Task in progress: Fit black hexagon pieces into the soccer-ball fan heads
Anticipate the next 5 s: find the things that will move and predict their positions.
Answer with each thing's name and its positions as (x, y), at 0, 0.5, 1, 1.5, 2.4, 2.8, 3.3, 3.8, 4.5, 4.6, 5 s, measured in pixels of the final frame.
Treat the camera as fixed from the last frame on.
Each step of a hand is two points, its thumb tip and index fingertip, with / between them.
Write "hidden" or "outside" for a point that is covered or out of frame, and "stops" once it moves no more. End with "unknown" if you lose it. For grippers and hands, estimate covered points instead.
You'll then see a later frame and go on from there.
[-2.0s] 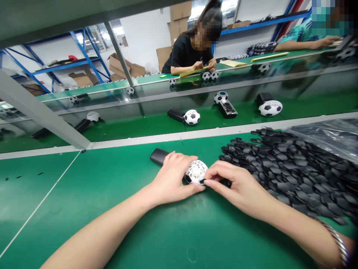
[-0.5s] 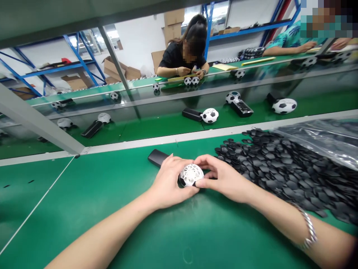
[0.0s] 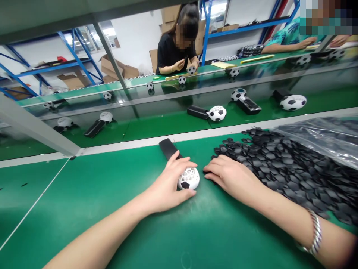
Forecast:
black hexagon piece: (205, 173) (199, 178) (196, 186) (191, 185) hidden hidden hidden hidden hidden hidden hidden
black hexagon piece: hidden hidden hidden hidden (208, 171) (207, 172) (196, 176) (191, 184) hidden hidden hidden
left hand: (193, 195)/(198, 167) (188, 193)/(198, 170) (189, 193)/(198, 170) (194, 190)/(199, 172) (191, 192)/(192, 166) (193, 192)/(187, 162) (189, 187)/(189, 161) (191, 189)/(189, 162) (187, 181)/(185, 158) (188, 181)/(186, 159) (190, 187)/(189, 162)
right hand: (207, 174)/(205, 175) (204, 178)/(202, 181) (200, 184)/(201, 189) (193, 182)/(196, 185) (212, 170)/(214, 174) (209, 174)/(204, 174) (204, 178)/(195, 179) (195, 180)/(194, 186) (205, 193)/(195, 191) (210, 189)/(195, 184) (202, 179)/(199, 183)

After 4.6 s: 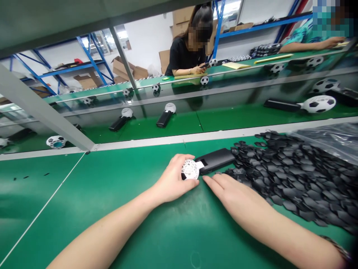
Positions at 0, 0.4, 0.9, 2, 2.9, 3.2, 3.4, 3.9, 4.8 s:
soccer-ball fan with black handle: (198, 166) (200, 170) (202, 173) (203, 174) (252, 108) stops
soccer-ball fan with black handle: (123, 118) (123, 118) (123, 118) (123, 118) (156, 109) (160, 110) (169, 129) (200, 169) (200, 174)
black hexagon piece: hidden (210, 181) (203, 185) (203, 186) hidden hidden hidden hidden hidden
black hexagon piece: hidden hidden hidden hidden hidden hidden hidden (225, 169) (209, 185)
left hand: (198, 181)/(196, 159) (200, 187)/(200, 163) (204, 193)/(202, 166) (200, 192)/(202, 168) (164, 114)/(161, 112) (157, 121)/(154, 117) (160, 148)/(157, 136) (199, 185)/(199, 151) (209, 191)/(205, 157)
right hand: (221, 191)/(204, 185) (213, 180)/(210, 184) (207, 183)/(205, 188) (206, 183)/(210, 188) (235, 162)/(232, 161) (239, 160)/(233, 158) (241, 161)/(233, 160) (229, 166)/(233, 170) (216, 184)/(208, 187)

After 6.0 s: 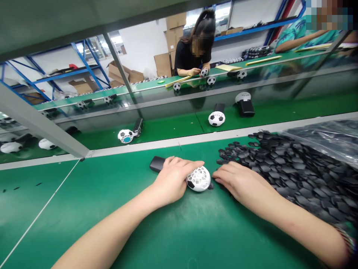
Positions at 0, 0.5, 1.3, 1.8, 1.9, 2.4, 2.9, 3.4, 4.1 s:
soccer-ball fan with black handle: (191, 176) (191, 174) (190, 172) (190, 174) (190, 174) (186, 168) (194, 178) (194, 179) (190, 170)
black hexagon piece: (215, 179) (209, 184) (202, 184) (200, 185) (199, 186) hidden hidden hidden hidden
black hexagon piece: hidden hidden hidden hidden hidden hidden (210, 180) (208, 189) hidden
left hand: (180, 179)/(204, 165) (194, 192)/(201, 162) (206, 189)/(201, 166) (206, 190)/(203, 167) (205, 190)/(203, 167) (197, 187)/(195, 160) (196, 201)/(209, 176) (196, 200)/(209, 175) (199, 190)/(202, 169)
right hand: (220, 178)/(214, 182) (216, 181)/(208, 186) (205, 179)/(202, 171) (203, 182)/(196, 166) (203, 182)/(197, 167) (213, 189)/(206, 191) (214, 178)/(210, 182) (210, 185)/(209, 190) (210, 206)/(207, 204)

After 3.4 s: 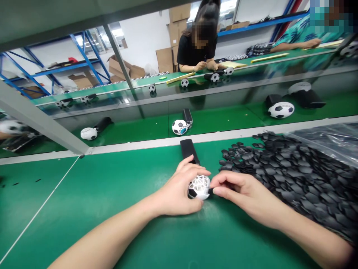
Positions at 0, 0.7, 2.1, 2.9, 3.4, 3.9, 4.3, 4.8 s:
soccer-ball fan with black handle: (197, 180) (193, 171) (194, 171) (204, 176) (202, 176) (202, 176) (202, 175) (198, 169)
black hexagon piece: hidden (212, 204) (211, 185) (210, 191) (206, 197) (206, 194) hidden hidden
left hand: (199, 202)/(212, 177) (201, 191)/(205, 170) (193, 189)/(200, 173) (203, 201)/(212, 171) (209, 204)/(212, 174) (205, 201)/(211, 175) (205, 199)/(209, 171) (204, 191)/(203, 165)
right hand: (214, 187)/(212, 192) (212, 208)/(209, 205) (213, 184)/(211, 183) (215, 190)/(210, 193) (217, 195)/(204, 196) (212, 190)/(209, 198) (213, 176)/(216, 181) (231, 169)/(227, 168)

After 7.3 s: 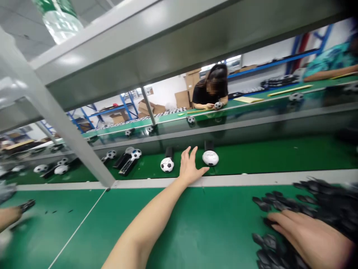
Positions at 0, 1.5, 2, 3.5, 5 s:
soccer-ball fan with black handle: (210, 155) (219, 233) stops
black hexagon piece: hidden (243, 256) (232, 255) hidden hidden
left hand: (207, 169)/(197, 148) (231, 258)/(224, 204) (238, 265)/(229, 214) (213, 245)/(237, 219) outside/(241, 229)
right hand: (278, 226)/(266, 222) (248, 254)/(248, 262) (237, 253)/(241, 242) (255, 247)/(256, 257) (268, 262)/(264, 255)

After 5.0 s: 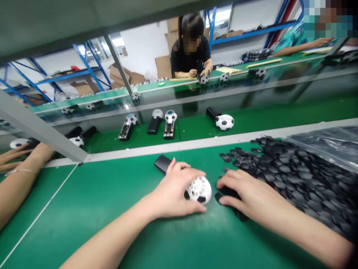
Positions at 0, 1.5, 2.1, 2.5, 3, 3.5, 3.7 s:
black hexagon piece: hidden (211, 191) (209, 194) (204, 193) (202, 194) hidden hidden
left hand: (208, 218)/(208, 178) (199, 204)/(208, 175) (208, 206)/(208, 175) (206, 202)/(210, 177) (203, 201)/(210, 179) (196, 205)/(204, 177) (191, 204)/(205, 180)
right hand: (224, 195)/(222, 191) (216, 191)/(209, 190) (213, 193)/(208, 197) (205, 192)/(208, 196) (206, 189)/(215, 196) (218, 192)/(217, 197) (216, 198)/(211, 197)

